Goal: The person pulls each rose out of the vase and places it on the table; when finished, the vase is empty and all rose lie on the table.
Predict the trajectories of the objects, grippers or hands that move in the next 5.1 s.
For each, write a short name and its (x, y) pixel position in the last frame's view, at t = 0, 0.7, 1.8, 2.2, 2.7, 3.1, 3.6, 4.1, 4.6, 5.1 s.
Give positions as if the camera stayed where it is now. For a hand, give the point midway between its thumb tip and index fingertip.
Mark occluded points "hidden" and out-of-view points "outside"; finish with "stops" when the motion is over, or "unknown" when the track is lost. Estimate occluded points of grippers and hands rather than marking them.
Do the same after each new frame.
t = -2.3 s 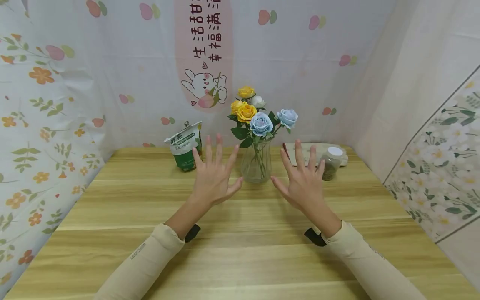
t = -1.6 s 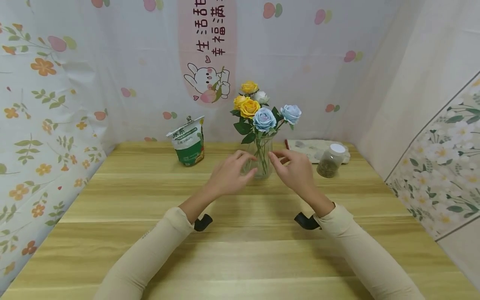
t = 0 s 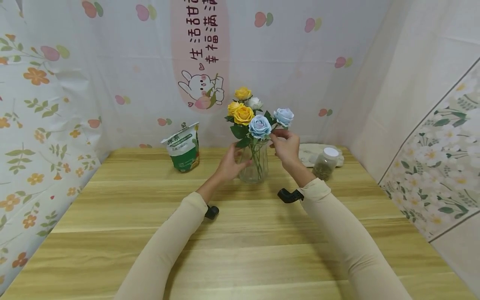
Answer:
light blue rose: (283, 118) (292, 113) (314, 101) (328, 92) (340, 86) (356, 86) (390, 82) (402, 83) (403, 87) (391, 93)
right hand: (273, 132) (276, 128) (284, 123) (294, 114) (300, 111) (309, 110) (326, 111) (330, 117) (333, 122) (333, 135)

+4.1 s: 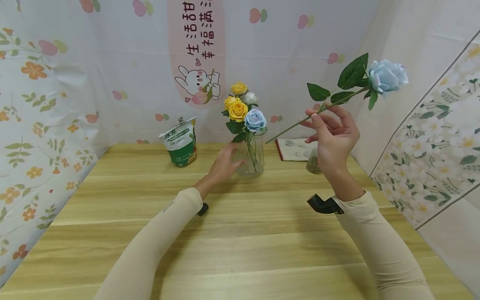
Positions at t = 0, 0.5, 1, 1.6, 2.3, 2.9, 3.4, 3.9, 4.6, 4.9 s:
light blue rose: (386, 77) (387, 81) (377, 87) (343, 105) (310, 129) (308, 134) (309, 140) (304, 150) (295, 166) (295, 169)
right hand: (321, 110) (324, 115) (324, 128) (316, 149) (310, 170) (313, 172) (316, 175) (314, 181) (310, 197) (309, 200)

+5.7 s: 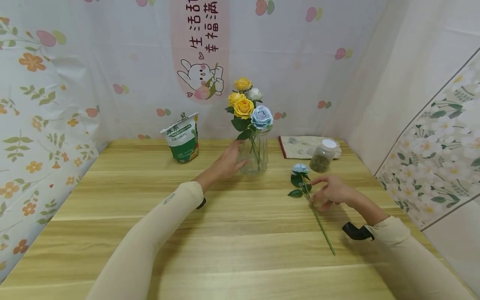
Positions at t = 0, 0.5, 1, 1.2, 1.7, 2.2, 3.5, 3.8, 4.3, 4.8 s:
light blue rose: (262, 117) (262, 117) (262, 117) (262, 117) (262, 117) (259, 117) (275, 105) (273, 106) (277, 98) (280, 85)
right hand: (315, 189) (297, 174) (277, 149) (273, 138) (263, 130) (259, 130) (267, 120) (266, 121) (269, 116) (275, 106)

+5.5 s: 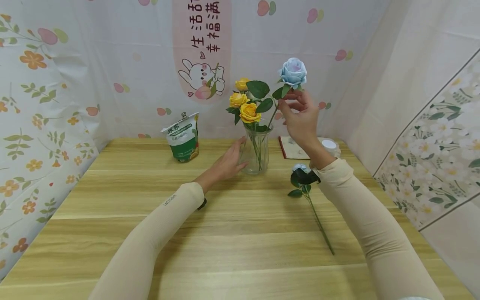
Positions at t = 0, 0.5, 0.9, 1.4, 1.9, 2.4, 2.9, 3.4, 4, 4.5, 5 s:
light blue rose: (293, 73) (312, 56) (336, 49) (343, 71) (341, 101) (340, 117) (322, 128) (305, 141) (297, 149) (291, 156) (283, 162)
right hand: (286, 95) (300, 80) (317, 73) (327, 96) (330, 124) (330, 141) (317, 151) (306, 163) (300, 170) (294, 173) (289, 179)

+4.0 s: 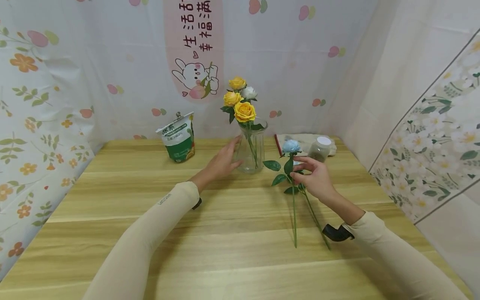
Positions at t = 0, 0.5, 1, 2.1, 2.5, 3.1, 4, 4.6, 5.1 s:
light blue rose: (291, 147) (285, 153) (278, 160) (275, 166) stops
right hand: (295, 167) (290, 170) (285, 176) (286, 174) (282, 164) (258, 142) (248, 131) stops

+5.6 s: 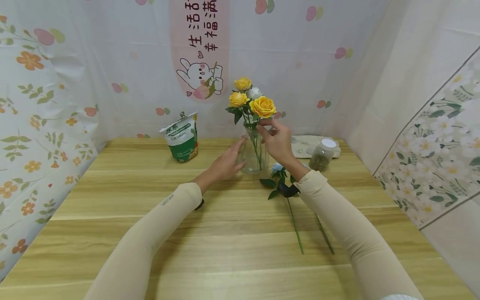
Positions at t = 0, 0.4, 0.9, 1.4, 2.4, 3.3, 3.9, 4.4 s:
yellow rose: (263, 107) (273, 95) (305, 74) (344, 60) (371, 86) (356, 121) (332, 145) (320, 162)
right hand: (260, 124) (268, 115) (291, 96) (322, 83) (353, 112) (353, 148) (338, 168) (333, 183)

